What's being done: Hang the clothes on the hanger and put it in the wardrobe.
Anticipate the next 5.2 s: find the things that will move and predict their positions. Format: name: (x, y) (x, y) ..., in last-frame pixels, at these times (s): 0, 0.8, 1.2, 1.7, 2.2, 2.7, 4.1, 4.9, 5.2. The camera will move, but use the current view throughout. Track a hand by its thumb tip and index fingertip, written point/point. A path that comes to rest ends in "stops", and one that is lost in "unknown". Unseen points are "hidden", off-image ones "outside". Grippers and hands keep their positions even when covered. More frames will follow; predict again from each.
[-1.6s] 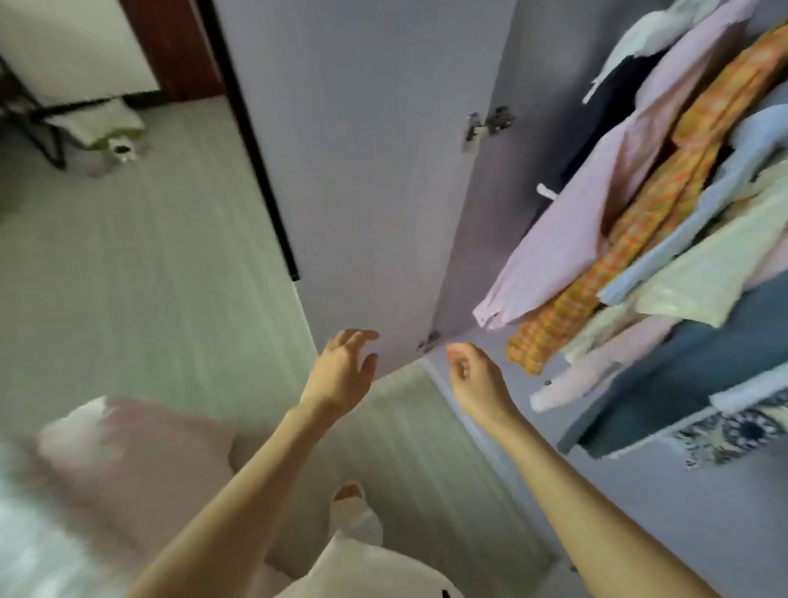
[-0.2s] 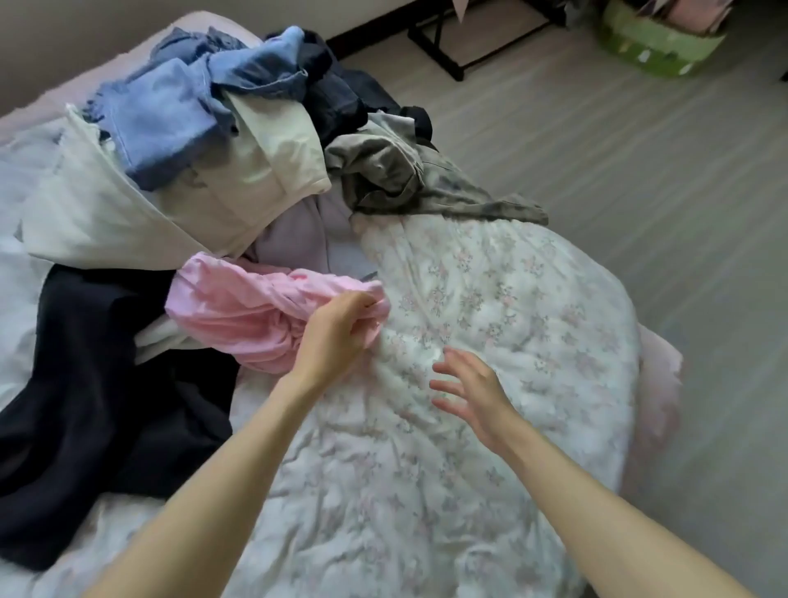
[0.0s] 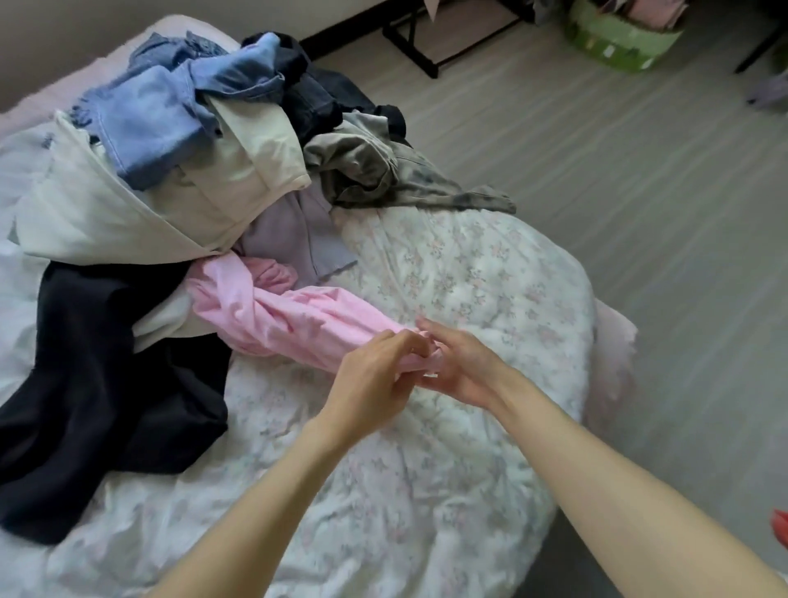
pink top: (302, 323) outside hidden hidden hidden hidden hidden hidden hidden
left hand: (418, 366)/(421, 351) outside unknown
right hand: (405, 325)/(399, 342) outside unknown

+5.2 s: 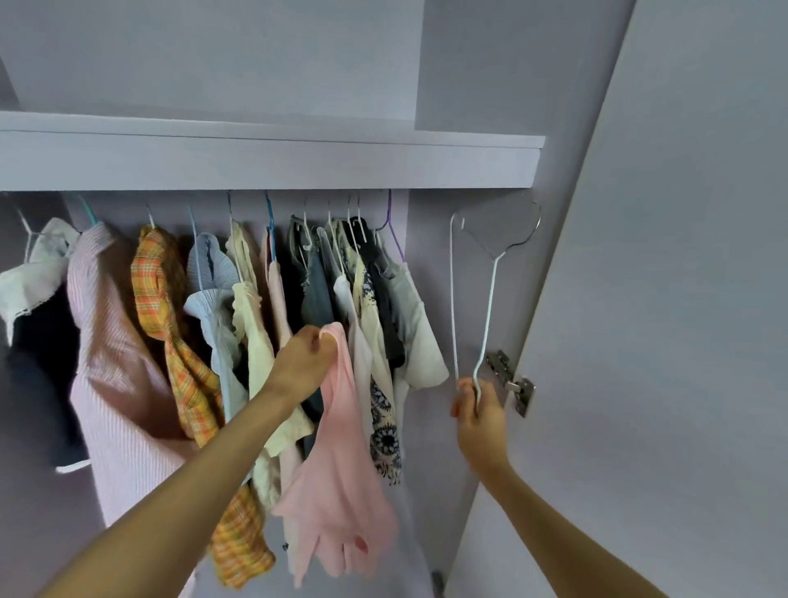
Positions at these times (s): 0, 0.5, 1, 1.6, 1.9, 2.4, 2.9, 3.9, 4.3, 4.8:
pink top: (339, 475) (316, 535) (329, 546) (312, 483) (290, 525) (251, 567) (208, 587) outside (226, 593) (226, 587)
white wire hanger: (478, 308) (462, 417) (462, 404) (402, 424) (375, 404) (349, 400) (282, 359) (183, 430) (197, 460) (183, 450)
left hand: (327, 331)/(328, 346) (326, 379)/(330, 381) (355, 383)/(362, 356) (281, 348)/(300, 317) (242, 362)/(267, 345) (259, 407)/(248, 422) (170, 390)/(176, 400) (9, 512)/(32, 509) (30, 555)/(46, 561) outside/(18, 548)
right hand: (464, 385)/(452, 387) (466, 413)/(468, 453) (532, 419)/(524, 450) (445, 395)/(448, 422) (415, 359)/(414, 390) (369, 342)/(376, 377) (271, 452)/(257, 444) (311, 500)/(313, 502) (359, 467)/(357, 477) (355, 449)/(364, 455)

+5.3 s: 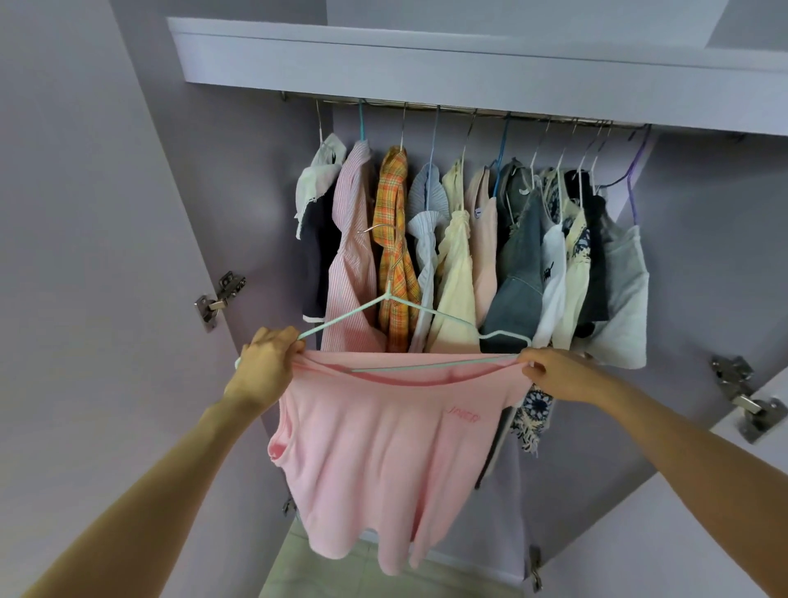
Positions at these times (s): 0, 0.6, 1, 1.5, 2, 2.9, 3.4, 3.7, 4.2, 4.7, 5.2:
pink top: (388, 444) (402, 428) (408, 435) (408, 457) (561, 539) (605, 425) (595, 322) (589, 334) (554, 407) (554, 407) hidden
white wire hanger: (388, 328) (395, 334) (420, 320) (470, 348) (655, 408) (728, 275) (674, 197) (660, 207) (676, 211) hidden hidden
left hand: (288, 342)/(291, 351) (285, 347)/(299, 344) (313, 326)/(325, 327) (366, 329)/(375, 331) (554, 351)/(560, 353) (634, 283)/(646, 254) (613, 281)/(623, 246) (612, 281)/(624, 247) (561, 308)/(567, 273) outside/(182, 575) unknown
right hand: (523, 367)/(510, 365) (527, 333)/(531, 339) (542, 330)/(519, 320) (548, 388)/(566, 405) (730, 465)/(755, 495) (732, 322)/(718, 334) (676, 223)/(669, 223) (661, 234)/(654, 241) (637, 304)/(631, 276) (293, 548)/(280, 550) outside

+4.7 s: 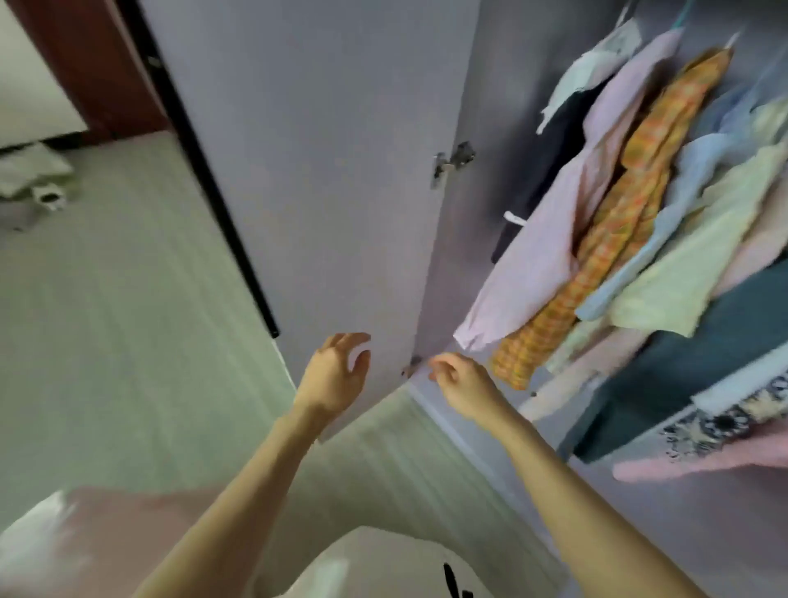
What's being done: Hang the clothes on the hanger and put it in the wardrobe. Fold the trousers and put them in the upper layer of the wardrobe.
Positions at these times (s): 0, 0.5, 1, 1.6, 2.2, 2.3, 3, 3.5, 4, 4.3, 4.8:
left hand: (365, 353)/(367, 335) outside outside outside unknown
right hand: (437, 368)/(426, 366) (44, 459)/(41, 473) outside outside unknown

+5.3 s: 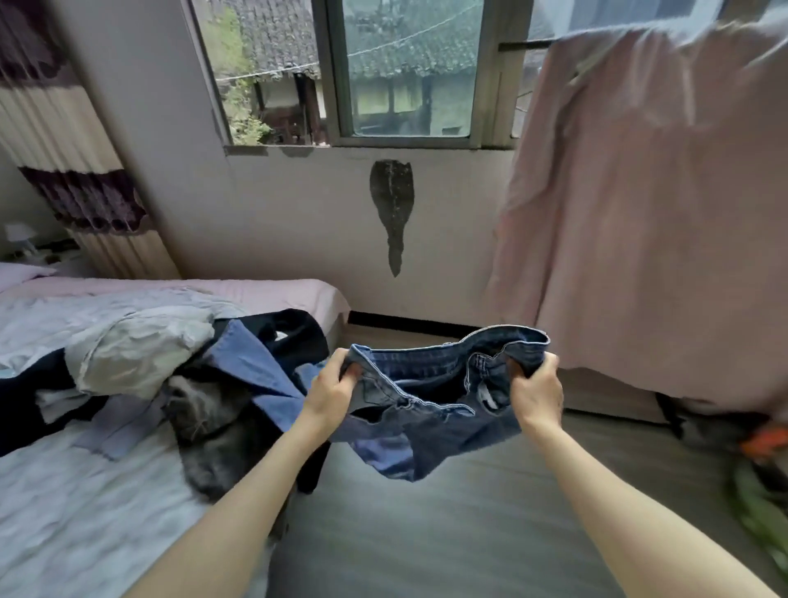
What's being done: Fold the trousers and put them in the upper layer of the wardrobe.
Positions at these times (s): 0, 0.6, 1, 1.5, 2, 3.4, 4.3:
blue jeans: (400, 419) (489, 465) (481, 476) (413, 460) (381, 469) (378, 499) (280, 459)
left hand: (354, 366)/(366, 367) (358, 320)/(373, 310) (349, 345)/(384, 350) (326, 348)/(321, 338) (300, 354)/(320, 350) (367, 344)/(359, 352) (130, 298)/(114, 340)
right hand: (513, 359)/(530, 358) (585, 330)/(605, 320) (591, 325)/(606, 320) (558, 348)/(543, 318) (475, 296)/(489, 304) (388, 365)/(386, 347) (275, 288)/(266, 287)

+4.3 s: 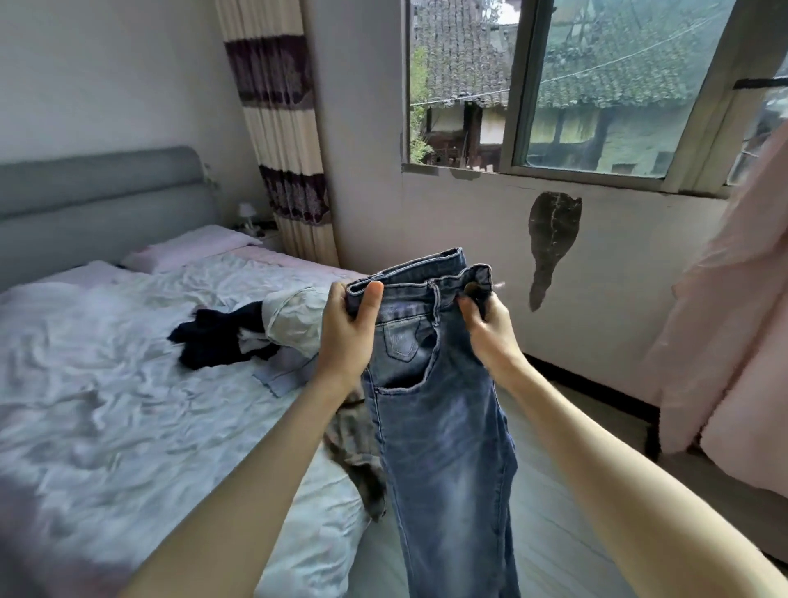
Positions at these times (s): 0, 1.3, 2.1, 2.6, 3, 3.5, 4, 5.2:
blue jeans: (443, 444) (234, 434) (241, 442) (257, 426) (252, 435) (242, 433) (242, 433) (195, 406)
left hand: (375, 281)/(359, 308) (153, 406)/(133, 409) (296, 449)/(300, 440) (315, 422)/(313, 423) (313, 429)/(313, 423) (273, 433)/(272, 417) (225, 422)/(220, 413) (154, 405)/(149, 400)
right hand: (462, 297)/(453, 294) (204, 379)/(208, 373) (337, 468)/(337, 464) (365, 449)/(366, 455) (374, 464)/(381, 467) (294, 443)/(295, 432) (247, 420)/(249, 410) (189, 382)/(169, 367)

